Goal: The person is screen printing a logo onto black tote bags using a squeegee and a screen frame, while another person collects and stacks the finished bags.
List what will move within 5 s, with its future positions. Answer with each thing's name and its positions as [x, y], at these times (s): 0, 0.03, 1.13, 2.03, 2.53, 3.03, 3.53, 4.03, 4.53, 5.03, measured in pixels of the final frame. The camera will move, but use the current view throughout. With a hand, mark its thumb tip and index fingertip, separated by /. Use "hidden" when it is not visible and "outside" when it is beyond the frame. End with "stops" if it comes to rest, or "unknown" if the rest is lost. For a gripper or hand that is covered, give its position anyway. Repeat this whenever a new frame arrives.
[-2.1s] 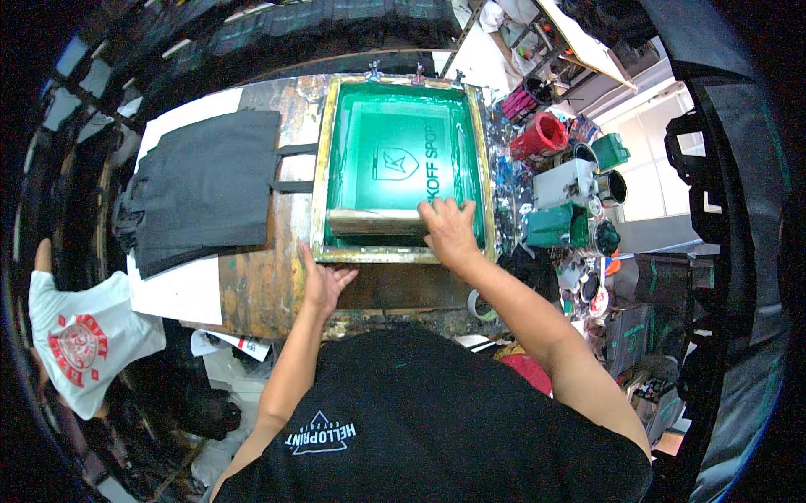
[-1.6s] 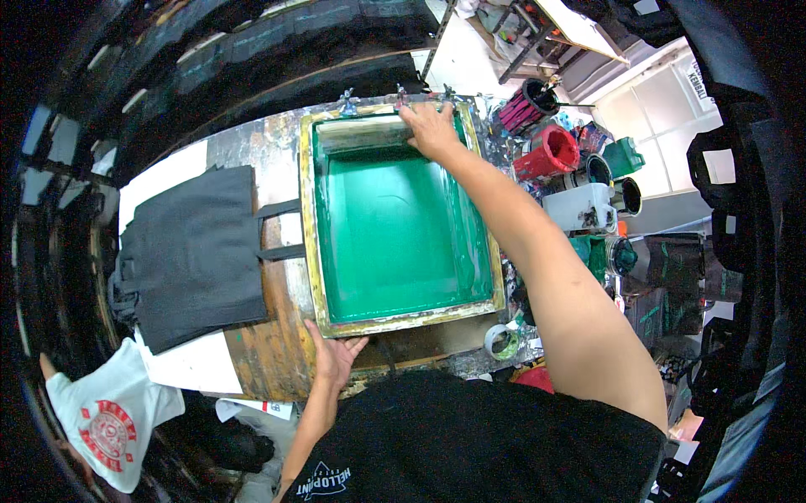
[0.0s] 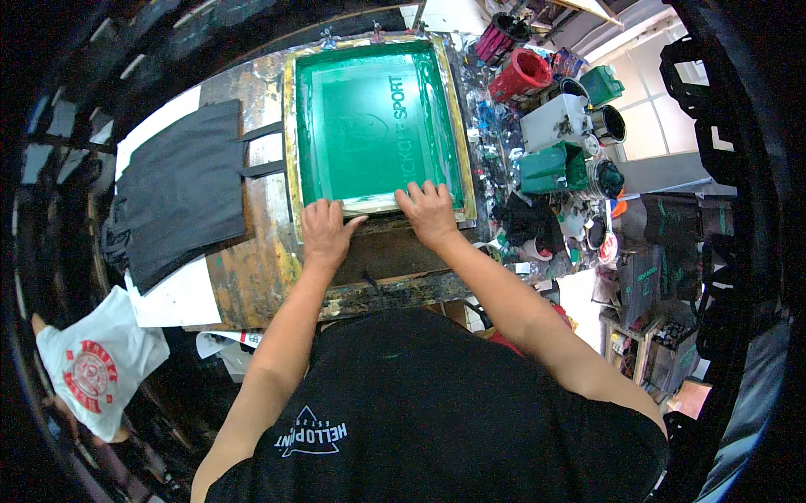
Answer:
wooden squeegee: [375, 205] [375, 203] [358, 92] outside outside outside outside outside outside outside
green-inked screen printing frame: [378, 131] [378, 131] [375, 77] [365, 27] [370, 34] [367, 21] [372, 29] [376, 32] [370, 30] [372, 25]
black tote bag: hidden hidden [374, 177] [282, 165] [184, 226] [184, 226] [184, 226] hidden hidden hidden
black tote bag: [180, 191] [180, 191] [180, 191] [180, 191] [180, 191] [180, 191] [176, 195] [173, 196] [191, 180] [356, 129]
left hand: [361, 215]/[338, 203] [361, 214]/[338, 199] [258, 164]/[220, 141] [186, 225]/[185, 226] [137, 276]/[121, 295] [238, 224]/[217, 213] [219, 218]/[212, 218] [216, 216]/[212, 208] [224, 179]/[222, 181] [417, 223]/[405, 170]
right hand: [407, 203]/[401, 194] [407, 201]/[401, 191] [385, 106]/[407, 67] outside outside outside outside outside outside outside

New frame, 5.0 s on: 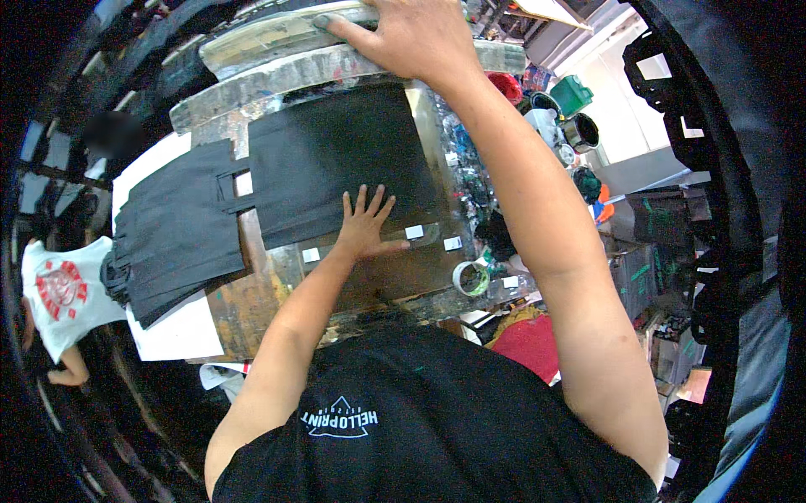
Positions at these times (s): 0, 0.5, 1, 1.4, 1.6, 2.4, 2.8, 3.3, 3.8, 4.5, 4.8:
wooden squeegee: [321, 31] [319, 40] [356, 188] [359, 218] [347, 159] [334, 86] [340, 83] [350, 152] [361, 222] [365, 234] [342, 104]
green-inked screen printing frame: [346, 65] [344, 73] [356, 155] [359, 162] [357, 164] [356, 162] [356, 162] [356, 162] [356, 162] [357, 161] [357, 125]
black tote bag: [340, 163] [357, 174] hidden hidden hidden hidden hidden hidden hidden hidden [361, 205]
left hand: [404, 249]/[390, 199] [429, 250]/[408, 198] [244, 262]/[285, 242] [269, 260]/[303, 250] [266, 263]/[303, 255] [308, 221]/[310, 251] [334, 89]/[310, 79] [343, 163]/[316, 158] [358, 238]/[331, 227] [313, 277]/[277, 259] [258, 194]/[220, 184]
right hand: [325, 18]/[378, 12] [327, 27]/[379, 17] [393, 191]/[383, 161] [396, 219]/[382, 193] [381, 159]/[367, 138] [366, 84]/[355, 64] [366, 89]/[358, 69] [378, 149]/[370, 139] [395, 221]/[384, 209] [383, 246]/[391, 216] [346, 114]/[383, 83]

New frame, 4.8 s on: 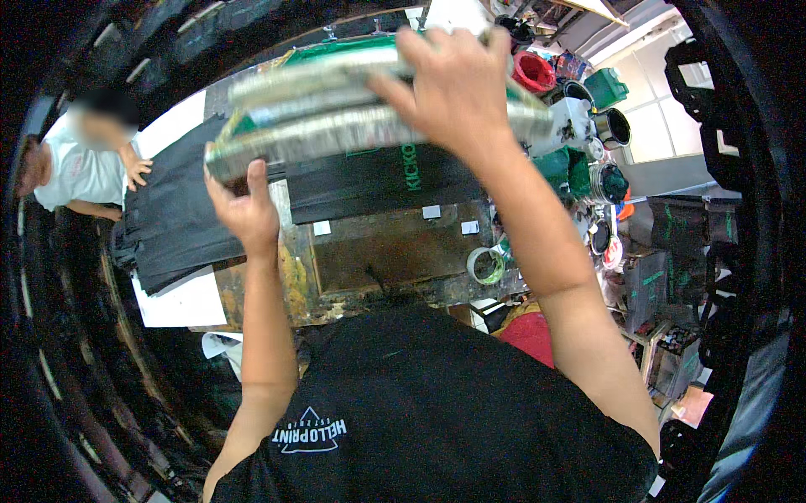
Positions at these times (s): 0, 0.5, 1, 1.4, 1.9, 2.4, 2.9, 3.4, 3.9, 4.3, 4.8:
wooden squeegee: [359, 75] [339, 9] outside outside outside [322, 1] outside [338, 3] [373, 168] [376, 204] [368, 100]
green-inked screen printing frame: [375, 98] [364, 53] [354, 33] [351, 24] [359, 43] [339, 45] [360, 35] [360, 43] [369, 134] [375, 136] [376, 143]
black tote bag: [375, 185] [376, 142] [263, 179] [177, 212] [177, 212] [177, 212] hidden hidden hidden hidden hidden
black tote bag: [179, 214] [179, 214] [182, 209] [185, 205] [189, 201] [228, 196] [357, 138] [377, 147] hidden hidden hidden
left hand: [267, 168]/[228, 156] [307, 194]/[297, 198] [174, 221]/[178, 225] [172, 250]/[150, 252] [244, 231]/[229, 219] [308, 206]/[295, 191] [419, 233]/[404, 180] [441, 243]/[424, 189] [248, 236]/[297, 212] [279, 234]/[315, 227] [279, 240]/[320, 235]
right hand: [363, 85]/[405, 54] outside outside outside outside outside outside outside [419, 174]/[408, 139] [414, 212]/[402, 179] [400, 105]/[389, 79]

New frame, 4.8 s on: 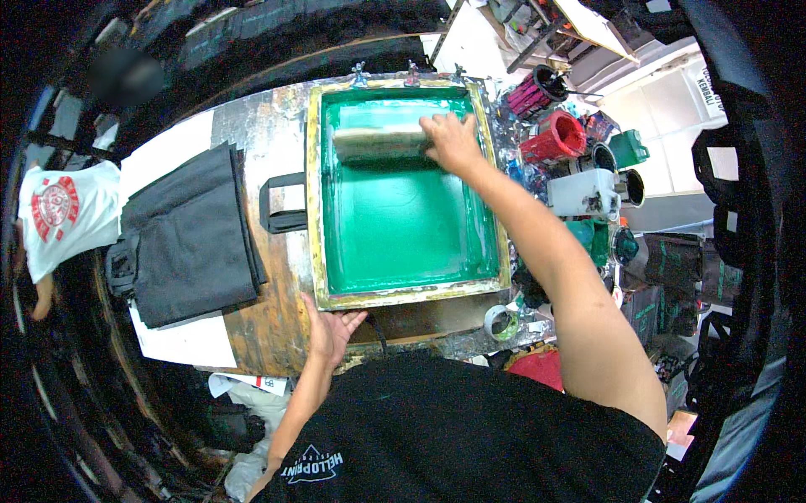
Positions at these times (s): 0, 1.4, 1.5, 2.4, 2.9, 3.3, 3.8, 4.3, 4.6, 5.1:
wooden squeegee: [398, 143] [392, 131] [394, 159] [407, 279] [420, 255] [436, 114] [422, 12] [422, 12] [414, 31] [420, 25]
green-inked screen printing frame: [404, 192] [404, 192] [404, 192] [404, 192] [417, 172] [419, 115] [412, 58] [421, 63] [412, 71] [426, 70]
black tote bag: hidden hidden hidden hidden hidden [453, 259] [376, 215] [210, 232] [177, 211] [177, 211]
left hand: [300, 292]/[339, 283] [382, 142]/[353, 133] [383, 169]/[354, 161] [346, 297]/[312, 267] [318, 275]/[282, 251] [329, 240]/[291, 230] [249, 217]/[251, 218] [145, 277]/[124, 298] [298, 286]/[292, 288] [239, 273]/[223, 262]
right hand: [431, 152]/[423, 124] [425, 143]/[419, 124] [427, 166]/[421, 150] [433, 287]/[426, 272] [447, 258]/[458, 220] [464, 96]/[505, 89] outside/[503, 20] [476, 18]/outside [464, 42]/[497, 18] [473, 46]/[503, 17]

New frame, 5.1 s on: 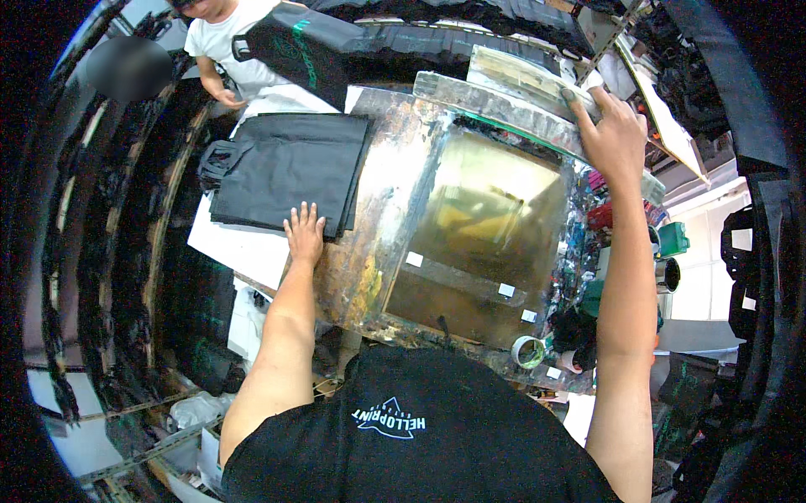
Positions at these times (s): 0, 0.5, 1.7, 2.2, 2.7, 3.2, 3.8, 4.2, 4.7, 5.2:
wooden squeegee: [544, 82] [541, 90] [550, 90] [547, 89] [546, 79] [547, 80] [492, 218] [493, 228] [474, 236] [496, 154]
green-inked screen printing frame: [535, 122] [534, 127] [540, 124] [542, 123] [544, 112] [544, 116] [505, 191] [494, 206] [486, 209] [488, 215]
black tote bag: [290, 172] [342, 172] [492, 216] [489, 215] [487, 216] [490, 214] hidden hidden hidden hidden
left hand: [322, 221]/[312, 206] [388, 205]/[379, 203] [474, 310]/[483, 265] [469, 264]/[469, 234] [490, 221]/[483, 175] [497, 208]/[487, 170] [359, 205]/[404, 217] [381, 243]/[408, 254] [381, 241]/[407, 254] [384, 254]/[403, 270]
right hand: [570, 101]/[590, 91] [562, 98]/[584, 93] [563, 84]/[588, 97] [562, 82]/[589, 100] [567, 67]/[595, 94] [565, 73]/[592, 94] [506, 236]/[527, 212] [517, 251]/[525, 222] [503, 257]/[502, 232] [519, 170]/[520, 147]

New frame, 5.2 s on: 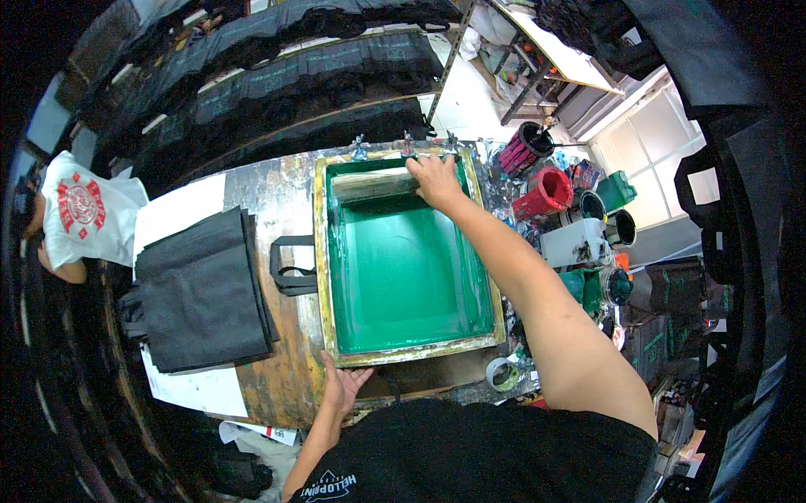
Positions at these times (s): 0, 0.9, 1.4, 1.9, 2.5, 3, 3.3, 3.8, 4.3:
wooden squeegee: [388, 184] [391, 172] [401, 235] [409, 325] [403, 323] [405, 320] [401, 286] [389, 149] [409, 130]
green-inked screen printing frame: [405, 253] [404, 255] [404, 255] [404, 255] [404, 255] [402, 247] [408, 233] [399, 185] [416, 165]
black tote bag: hidden hidden hidden hidden hidden hidden [403, 353] [403, 353] [412, 269]
left hand: [319, 352]/[347, 346] [382, 182]/[355, 170] [388, 248]/[363, 239] [390, 342]/[373, 329] [354, 355]/[321, 335] [354, 360]/[324, 334] [322, 321]/[293, 299] [325, 312]/[287, 304] [330, 281]/[316, 276]
right hand: [419, 189]/[411, 165] [419, 180]/[418, 167] [432, 240]/[431, 228] [445, 325]/[440, 319] [431, 328]/[425, 309] [433, 327]/[428, 309] [436, 289]/[437, 259] [409, 161]/[442, 118] [433, 139]/[467, 106]

